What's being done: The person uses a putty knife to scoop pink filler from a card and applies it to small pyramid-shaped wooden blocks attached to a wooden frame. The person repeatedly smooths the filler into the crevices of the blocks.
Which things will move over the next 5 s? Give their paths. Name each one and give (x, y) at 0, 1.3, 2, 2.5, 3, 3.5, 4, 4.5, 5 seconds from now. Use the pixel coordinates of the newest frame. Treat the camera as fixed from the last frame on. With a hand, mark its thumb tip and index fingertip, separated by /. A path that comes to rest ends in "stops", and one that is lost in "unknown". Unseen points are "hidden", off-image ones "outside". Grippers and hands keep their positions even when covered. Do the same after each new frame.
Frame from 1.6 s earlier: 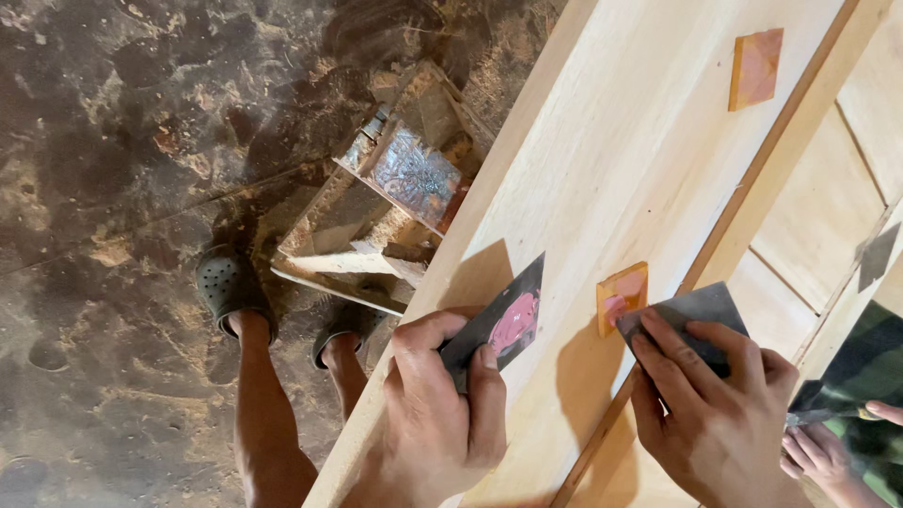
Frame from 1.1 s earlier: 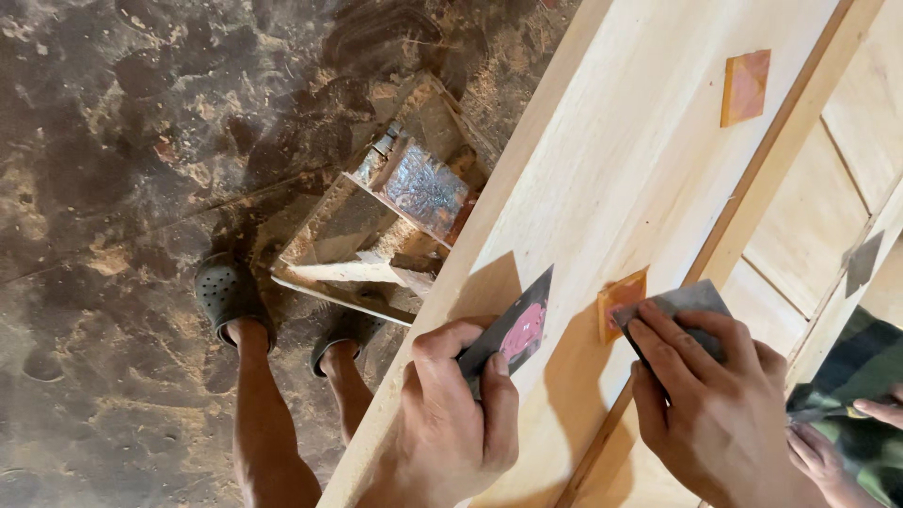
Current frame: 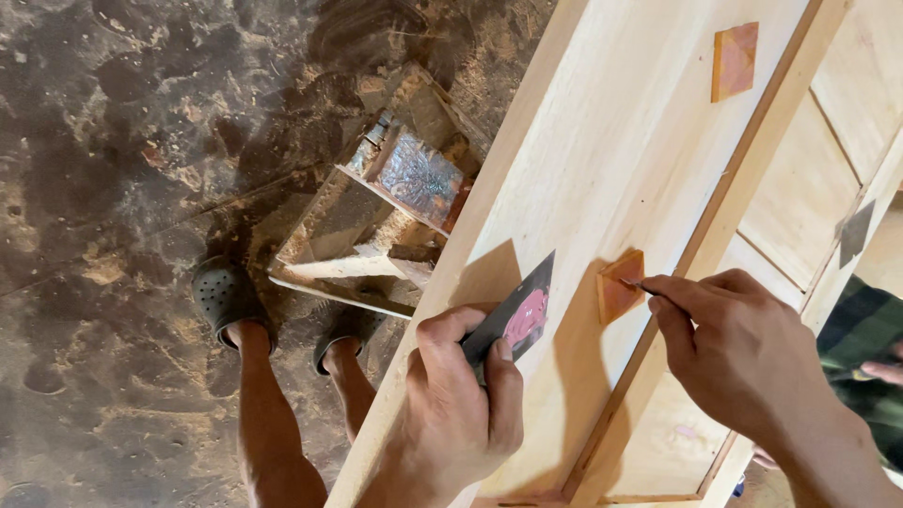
dark metal card with pink filler blob: (512, 322) (411, 404) hidden hidden hidden hidden hidden hidden hidden
left hand: (499, 341)/(470, 311) (293, 362)/(224, 300) unknown
right hand: (651, 301)/(650, 283) (395, 344)/(381, 277) unknown

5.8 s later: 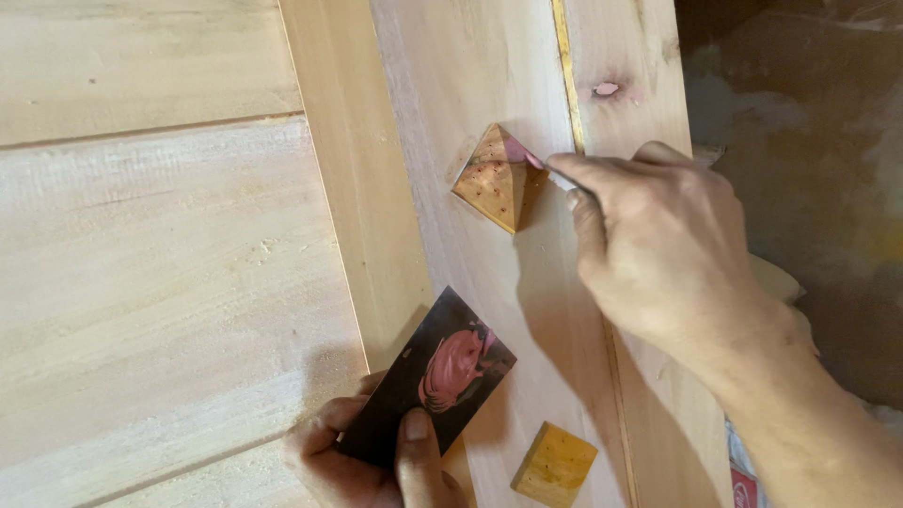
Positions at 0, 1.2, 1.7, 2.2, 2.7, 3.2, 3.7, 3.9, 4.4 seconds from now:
dark metal card with pink filler blob: (429, 378) (442, 379) (443, 391) (448, 391) (450, 397) (470, 395) stops
dark metal putty knife blade: (570, 183) (571, 161) (555, 137) (559, 153) (564, 134) (538, 122) (552, 138) (571, 153) (556, 148)
left hand: (404, 420)/(352, 413) (415, 419)/(370, 410) (425, 428)/(385, 420) (430, 425)/(390, 422) (432, 421)/(390, 425) (452, 408)/(424, 412) (443, 406)/(405, 413) stops
right hand: (587, 200)/(561, 163) (562, 163)/(547, 150) (595, 146)/(523, 163) (567, 165)/(525, 181) (590, 154)/(522, 160) (571, 136)/(513, 149) (576, 173)/(519, 186) (588, 180)/(532, 195) (581, 169)/(525, 185)

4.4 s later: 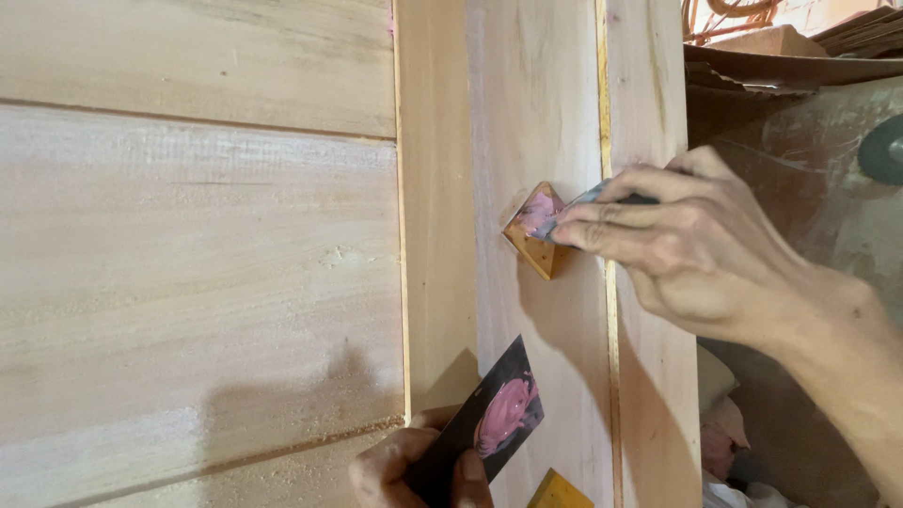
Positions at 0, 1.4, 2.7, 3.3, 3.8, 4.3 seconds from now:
dark metal card with pink filler blob: (484, 423) (488, 428) (433, 431) (465, 454) (449, 442) (454, 442)
dark metal putty knife blade: (600, 209) (608, 223) (597, 453) (668, 483) (652, 495) (651, 328)
left hand: (461, 440)/(418, 439) (466, 447)/(429, 443) (397, 460)/(363, 429) (423, 461)/(406, 430) (417, 456)/(389, 418) (415, 458)/(382, 431)
right hand: (618, 230)/(567, 236) (617, 248)/(571, 245) (631, 494)/(601, 420) (667, 461)/(673, 397) (653, 482)/(661, 407) (643, 329)/(659, 308)

